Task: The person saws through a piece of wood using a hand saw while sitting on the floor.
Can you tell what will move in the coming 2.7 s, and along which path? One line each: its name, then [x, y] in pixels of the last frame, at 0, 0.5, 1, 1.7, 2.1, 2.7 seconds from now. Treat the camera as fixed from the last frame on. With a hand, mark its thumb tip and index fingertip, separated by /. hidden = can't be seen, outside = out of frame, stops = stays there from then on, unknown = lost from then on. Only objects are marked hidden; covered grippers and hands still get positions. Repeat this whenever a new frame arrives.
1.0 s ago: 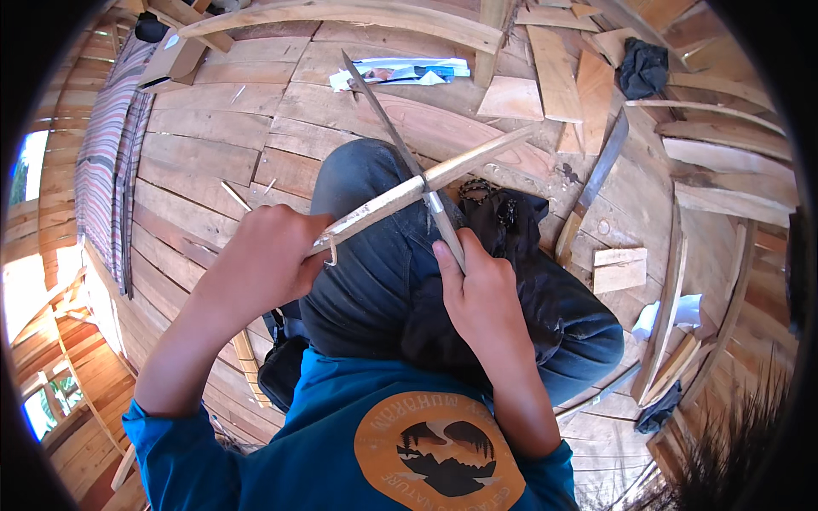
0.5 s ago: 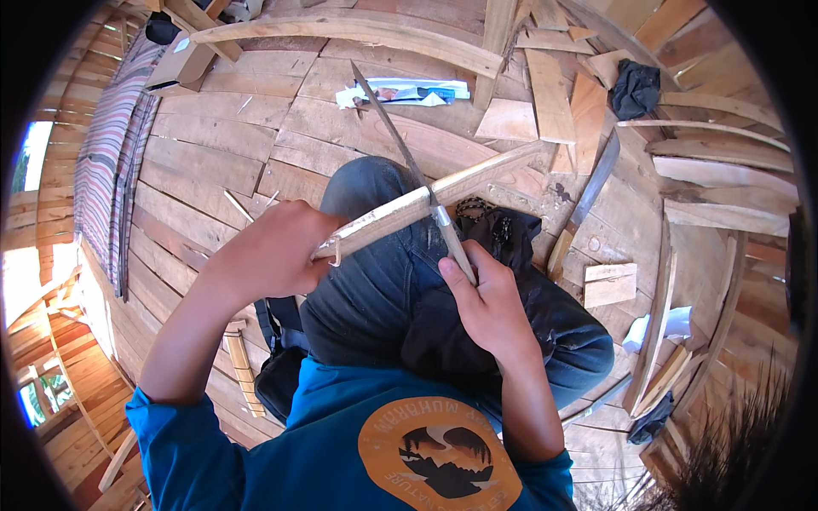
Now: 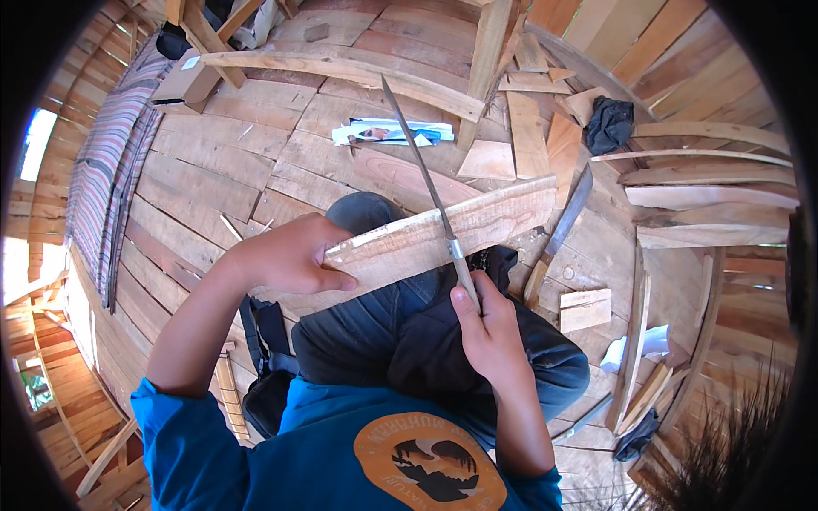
hand saw: [438, 204] [456, 208] [487, 214] [444, 286] [447, 286] [461, 283]
light wooden board with a jagged end: [409, 247] [422, 262] [397, 251] [343, 227] stops
left hand: [349, 287]/[355, 265] [372, 317]/[384, 285] [364, 309]/[368, 281] [320, 274]/[322, 251] stops
right hand: [453, 288]/[460, 296] [482, 299]/[488, 298] [517, 331]/[525, 332] [474, 359]/[481, 363] [476, 356]/[485, 361] [493, 349]/[505, 353]

